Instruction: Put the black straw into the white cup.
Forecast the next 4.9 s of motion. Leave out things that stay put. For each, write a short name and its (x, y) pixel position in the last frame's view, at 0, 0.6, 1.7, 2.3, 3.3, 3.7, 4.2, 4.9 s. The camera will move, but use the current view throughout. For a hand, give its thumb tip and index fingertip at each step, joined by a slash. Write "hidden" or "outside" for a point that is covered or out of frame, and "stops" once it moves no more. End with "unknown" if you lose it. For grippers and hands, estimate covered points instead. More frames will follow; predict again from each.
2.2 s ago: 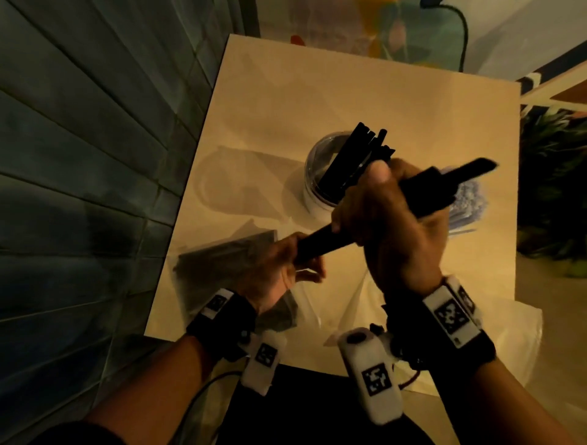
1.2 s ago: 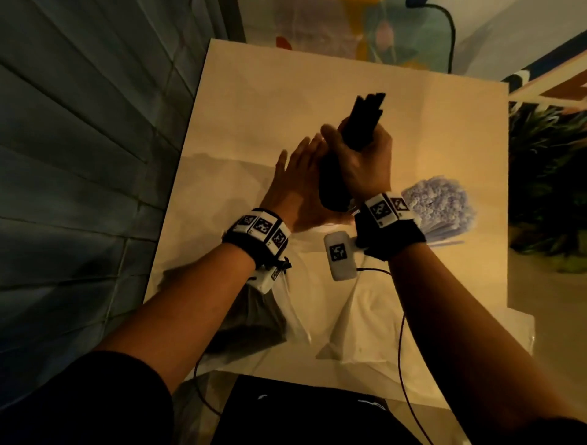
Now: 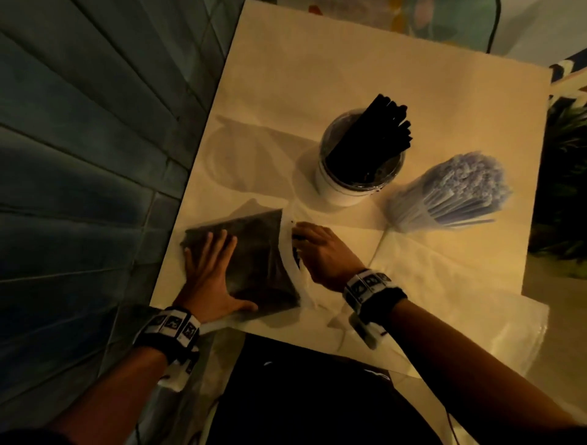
bunch of black straws: hidden hidden hidden (299, 247) (302, 228) (361, 172) (370, 178) (414, 117)
left hand: (259, 307)/(235, 238) (262, 305)/(238, 235) (270, 303)/(244, 232) (270, 300)/(247, 229) (332, 226)/(330, 216) (292, 170)/(318, 187) (321, 194)/(349, 191) (358, 181)/(356, 182)
right hand: (301, 258)/(289, 245) (285, 246)/(281, 223) (295, 256)/(291, 240) (299, 251)/(292, 233) (317, 262)/(324, 268) (317, 187)/(322, 203) (329, 162)/(333, 189) (387, 103)/(391, 119)

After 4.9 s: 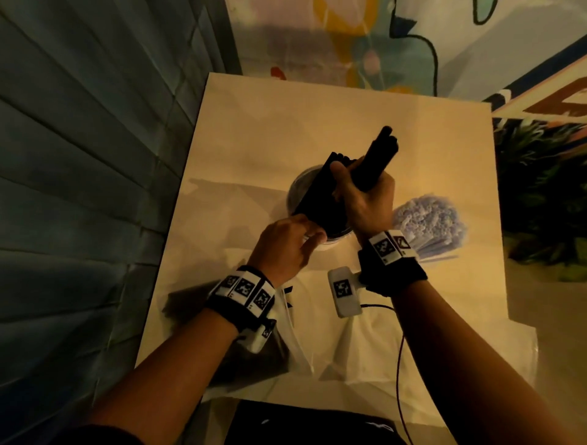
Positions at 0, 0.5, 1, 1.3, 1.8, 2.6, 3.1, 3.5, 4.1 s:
bunch of black straws: hidden hidden hidden hidden hidden (294, 313) (343, 322) (337, 313) (268, 244)
left hand: (324, 234)/(324, 234) (322, 235)/(324, 232) (245, 333)/(230, 287) (244, 369)/(217, 297) (245, 365)/(215, 295) (246, 362)/(216, 294) (247, 355)/(217, 290) (247, 296)/(248, 268) (185, 243)/(237, 239)
right hand: (336, 164)/(343, 177) (372, 142)/(371, 152) (288, 308)/(282, 305) (269, 320)/(264, 301) (264, 318)/(260, 301) (302, 310)/(306, 306) (362, 335)/(369, 339) (367, 332)/(375, 333) (254, 267)/(261, 274)

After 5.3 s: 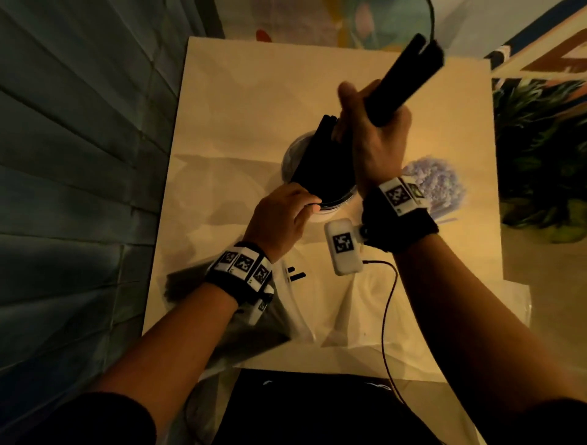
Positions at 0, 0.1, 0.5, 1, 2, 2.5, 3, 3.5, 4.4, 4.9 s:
bunch of black straws: (382, 106) (359, 123) hidden hidden hidden hidden hidden hidden hidden hidden
bunch of black straws: hidden hidden hidden hidden hidden hidden hidden hidden (319, 265) (325, 208)
left hand: (314, 203)/(316, 199) (314, 202)/(316, 201) (315, 204)/(318, 200) (254, 255)/(250, 239) (244, 343)/(220, 268) (244, 343)/(222, 269) (245, 343)/(222, 269) (246, 344)/(222, 269) (258, 236)/(276, 236) (245, 236)/(283, 247)
right hand: (341, 89)/(350, 114) (328, 95)/(338, 116) (339, 82)/(349, 107) (305, 256)/(310, 264) (260, 287)/(261, 278) (274, 288)/(270, 277) (282, 295)/(282, 286) (289, 289)/(285, 274) (351, 277)/(355, 274) (284, 238)/(297, 249)

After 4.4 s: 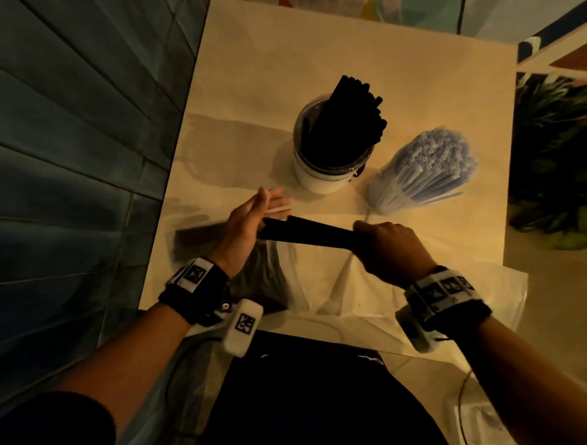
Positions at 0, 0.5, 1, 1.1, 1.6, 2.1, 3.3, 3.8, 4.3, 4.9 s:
bunch of black straws: (321, 235) (333, 171) (359, 153) (414, 102) (345, 116) hidden hidden hidden hidden hidden
left hand: (265, 186)/(283, 194) (253, 190)/(288, 205) (296, 192)/(318, 202) (290, 175)/(301, 190) (335, 159)/(301, 106) (348, 139)/(335, 90) (241, 294)/(221, 232) (242, 295)/(221, 231) (242, 298)/(225, 232) (245, 293)/(226, 229)
right hand: (352, 243)/(356, 240) (291, 184)/(304, 196) (314, 132)/(317, 154) (362, 77)/(368, 102) (346, 45)/(364, 43) (313, 109)/(346, 75) (275, 268)/(271, 259) (270, 251)/(271, 248) (283, 271)/(284, 262) (293, 271)/(287, 250)

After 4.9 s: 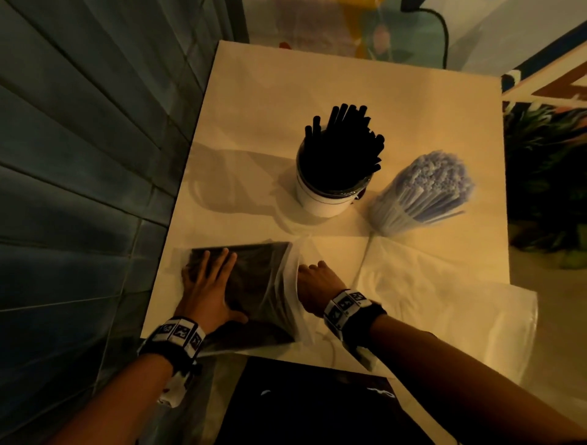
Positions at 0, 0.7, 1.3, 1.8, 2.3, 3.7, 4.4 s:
bunch of black straws: hidden hidden (347, 286) (341, 286) (384, 273) (209, 150) (369, 195)
left hand: (250, 319)/(231, 253) (249, 318)/(232, 252) (252, 317)/(231, 250) (252, 315)/(230, 248) (281, 277)/(254, 233) (258, 143)/(247, 151) (355, 254)/(340, 238)
right hand: (299, 294)/(292, 273) (303, 287)/(301, 278) (305, 285)/(304, 270) (353, 291)/(359, 286) (408, 300)/(413, 299) (335, 203)/(304, 224) (351, 162)/(357, 180)

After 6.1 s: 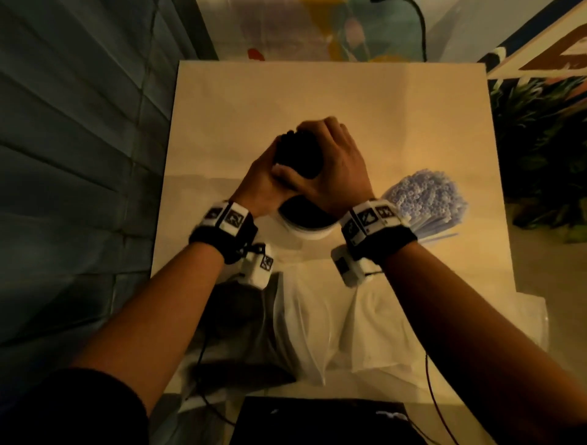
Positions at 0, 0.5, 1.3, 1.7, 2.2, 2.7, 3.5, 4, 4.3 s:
bunch of black straws: hidden hidden hidden hidden hidden hidden (304, 311) (359, 311) (391, 302)
left hand: (306, 191)/(296, 151) (285, 212)/(259, 171) (243, 360)/(219, 286) (245, 357)/(218, 286) (245, 356)/(219, 285) (245, 356)/(220, 286) (246, 354)/(221, 284) (246, 351)/(222, 283) (264, 344)/(236, 276)
right hand: (274, 165)/(299, 132) (307, 182)/(315, 176) (284, 329)/(273, 310) (271, 315)/(270, 300) (298, 323)/(287, 302) (290, 320)/(284, 299) (312, 315)/(306, 298) (384, 325)/(388, 328) (413, 334)/(414, 333)

